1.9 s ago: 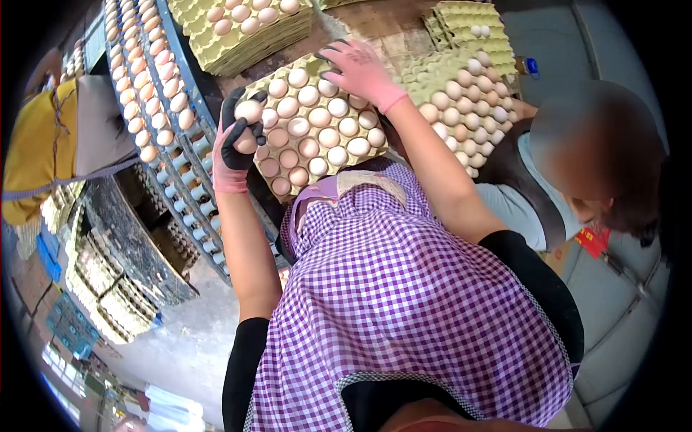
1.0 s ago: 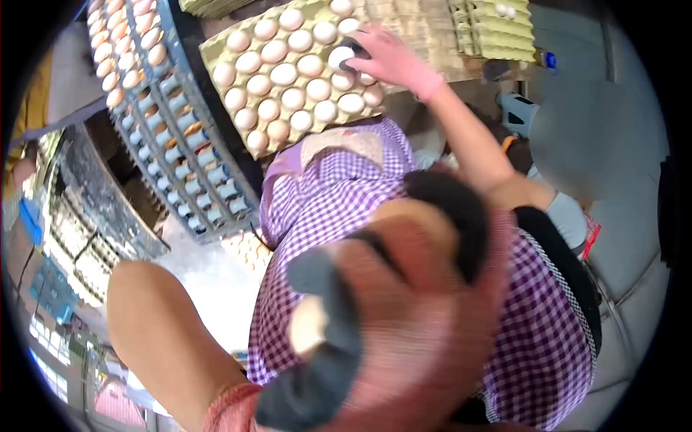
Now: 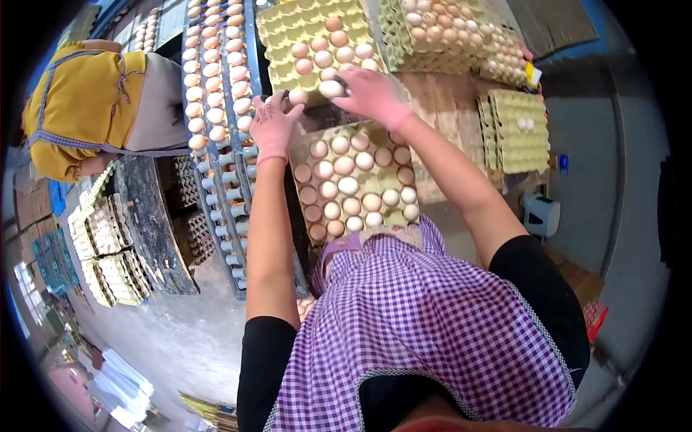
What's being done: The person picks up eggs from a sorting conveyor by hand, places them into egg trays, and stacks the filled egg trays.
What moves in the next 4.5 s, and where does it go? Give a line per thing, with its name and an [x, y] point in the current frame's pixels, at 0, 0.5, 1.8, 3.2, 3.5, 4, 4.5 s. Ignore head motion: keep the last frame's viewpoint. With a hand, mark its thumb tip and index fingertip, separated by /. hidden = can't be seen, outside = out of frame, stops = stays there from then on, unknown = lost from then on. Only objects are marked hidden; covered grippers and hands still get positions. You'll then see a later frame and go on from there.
white egg: [331, 89] [310, 25] hidden hidden [313, 28] stops
handful of pale eggs: hidden hidden hidden [291, 235] [263, 244] [270, 244] [270, 244]
handful of pale eggs: hidden hidden hidden [312, 206] [259, 221] [256, 198] [256, 198]
left hand: [302, 107]/[280, 91] [295, 71]/[283, 58] [372, 235]/[379, 218] [294, 242]/[280, 231] [272, 243]/[253, 245] [299, 165]/[275, 153] [334, 184]/[317, 171]
right hand: [336, 99]/[343, 82] [304, 28]/[309, 18] [408, 217]/[421, 199] [325, 214]/[307, 193] [261, 217]/[246, 205] [316, 124]/[317, 106] [342, 165]/[332, 147]

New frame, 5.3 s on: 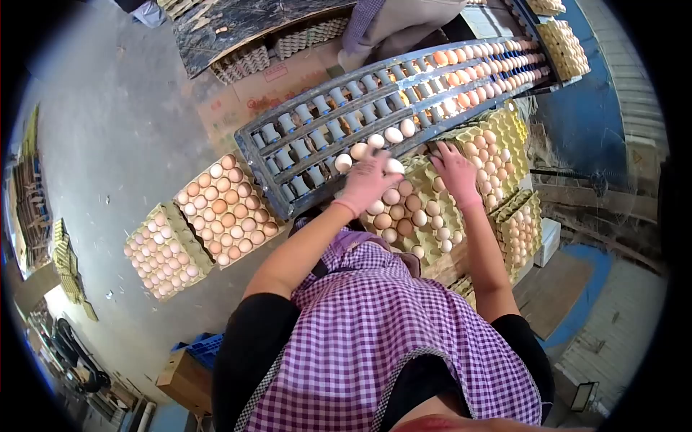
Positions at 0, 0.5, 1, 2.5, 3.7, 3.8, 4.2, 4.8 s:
handful of pale eggs: [391, 167] [345, 133] [341, 131] hidden hidden hidden hidden hidden
handful of pale eggs: hidden hidden hidden hidden hidden hidden [447, 224] [413, 213]
handful of pale eggs: hidden hidden hidden hidden [452, 239] [457, 244] [461, 262] [428, 251]
left hand: [399, 176]/[389, 153] [373, 140]/[355, 118] [419, 212]/[419, 192] [327, 114]/[319, 93] [430, 219]/[443, 207] [435, 223]/[452, 215] [450, 242]/[455, 229] [407, 227]/[415, 210]
right hand: [433, 157]/[438, 147] [400, 117]/[406, 101] [434, 201]/[447, 189] [347, 106]/[349, 87] [454, 244]/[463, 236] [460, 249]/[470, 242] [457, 268]/[458, 254] [420, 261]/[428, 248]

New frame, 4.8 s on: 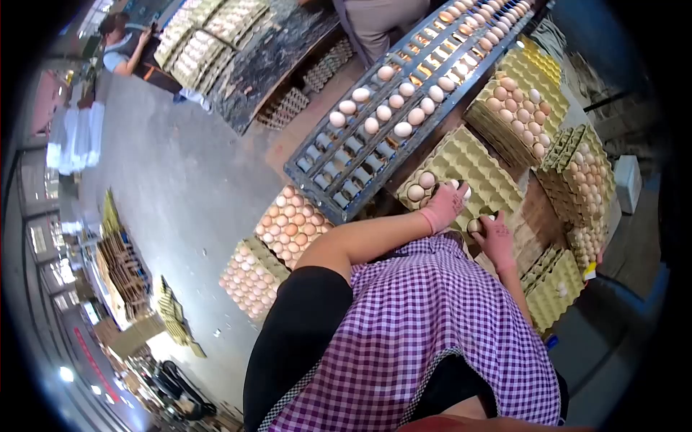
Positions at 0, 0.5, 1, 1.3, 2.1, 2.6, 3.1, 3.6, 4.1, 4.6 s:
handful of pale eggs: [460, 189] [366, 170] [362, 174] [362, 174] [362, 174] [362, 174] hidden hidden hidden hidden
handful of pale eggs: [481, 224] [385, 160] [383, 150] hidden hidden hidden hidden hidden hidden hidden
handful of pale eggs: hidden hidden hidden [423, 185] [418, 192] [428, 195] [366, 166] [352, 165] [340, 165] hidden
handful of pale eggs: hidden hidden hidden [439, 200] [441, 202] [456, 202] [396, 157] [338, 139] hidden hidden
left hand: [455, 204]/[457, 185] [366, 175]/[358, 167] [337, 165]/[331, 149] [407, 163]/[399, 145] [412, 197]/[420, 180] [423, 206]/[428, 195] [370, 174]/[358, 159] [335, 175]/[320, 156] [324, 174]/[308, 165] [508, 85]/[501, 80]
right hand: [476, 236]/[481, 221] [391, 168]/[391, 146] [395, 141]/[388, 130] [463, 181]/[467, 166] [440, 192]/[447, 185] [441, 220]/[448, 205] [403, 165]/[411, 143] [355, 145]/[348, 132] [354, 197]/[349, 185] [562, 143]/[562, 141]

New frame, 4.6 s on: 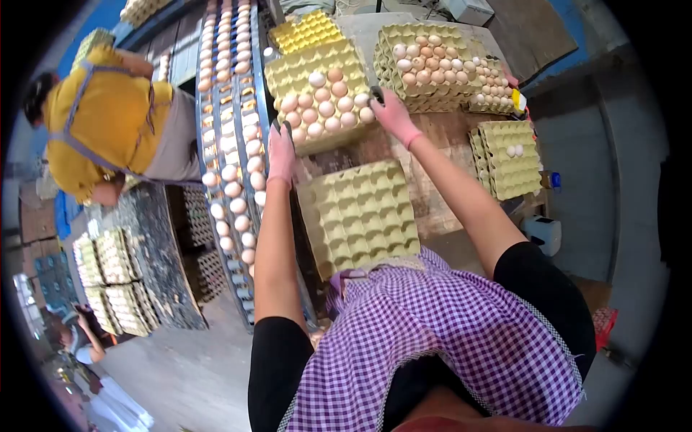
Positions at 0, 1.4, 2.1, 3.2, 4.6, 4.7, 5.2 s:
green pulp egg tray: [360, 218] [360, 218] [360, 218] [315, 95] [320, 108] stops
partly filled green egg tray: [321, 95] [461, 165] [441, 184] [436, 190] stops
white egg: [317, 80] [469, 152] [444, 176] [440, 185] stops
handful of pale eggs: hidden hidden hidden hidden [370, 175] [368, 172] [348, 187]
left hand: [283, 125]/[277, 123] [431, 167]/[424, 173] [442, 181]/[445, 188] [337, 186]/[334, 170] [320, 203]/[316, 192] [323, 202]/[318, 191] [333, 214]/[330, 212]
right hand: [372, 99]/[372, 94] [512, 175]/[509, 172] [466, 184]/[469, 181] [353, 168]/[326, 129] [364, 182]/[363, 166] [362, 174]/[360, 159] [354, 190]/[354, 184]

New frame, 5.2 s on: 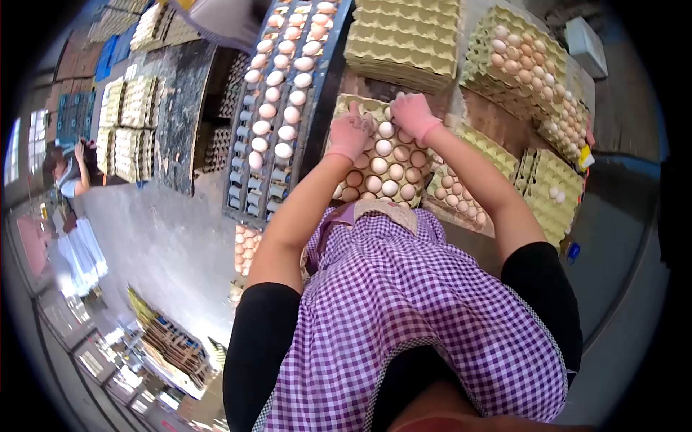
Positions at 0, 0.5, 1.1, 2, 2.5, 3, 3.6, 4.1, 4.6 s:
handful of pale eggs: [394, 110] [269, 181] [273, 173] hidden hidden hidden hidden hidden hidden
handful of pale eggs: hidden hidden hidden [436, 146] [404, 134] [307, 126] [230, 152] [229, 145] hidden
handful of pale eggs: hidden hidden hidden [360, 139] [333, 145] [306, 151] [242, 201] [249, 173] hidden
left hand: [364, 127]/[363, 124] [277, 207]/[266, 200] [296, 189]/[274, 171] [359, 149]/[359, 136] [346, 149]/[345, 136] [302, 158]/[304, 147] [235, 186]/[217, 181] [330, 147]/[317, 127] [356, 180]/[359, 157]
right hand: [397, 118]/[400, 113] [287, 180]/[271, 172] [419, 107]/[430, 93] [442, 135]/[433, 128] [407, 140]/[409, 129] [308, 133]/[316, 113] [235, 157]/[226, 149] [361, 140]/[366, 118] [398, 135]/[400, 120]

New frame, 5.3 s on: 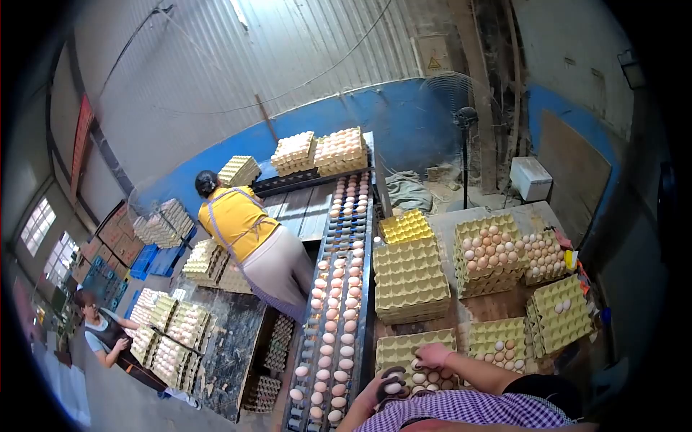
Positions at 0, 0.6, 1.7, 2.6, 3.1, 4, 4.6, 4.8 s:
handful of pale eggs: [393, 383] [417, 379] [292, 404] [303, 393] [303, 393] [303, 393] hidden hidden
left hand: [400, 374]/[405, 369] [416, 377]/[414, 375] [302, 407]/[284, 401] [393, 394]/[394, 383] [404, 396]/[402, 385] [412, 393]/[410, 387] [336, 426]/[326, 425] [331, 427]/[311, 423]
right hand: [419, 361]/[422, 357] [434, 364]/[433, 357] [302, 351]/[297, 343] [443, 363]/[440, 353] [432, 372]/[435, 367] [432, 388]/[428, 380] [341, 415]/[335, 405] [332, 406]/[320, 397]

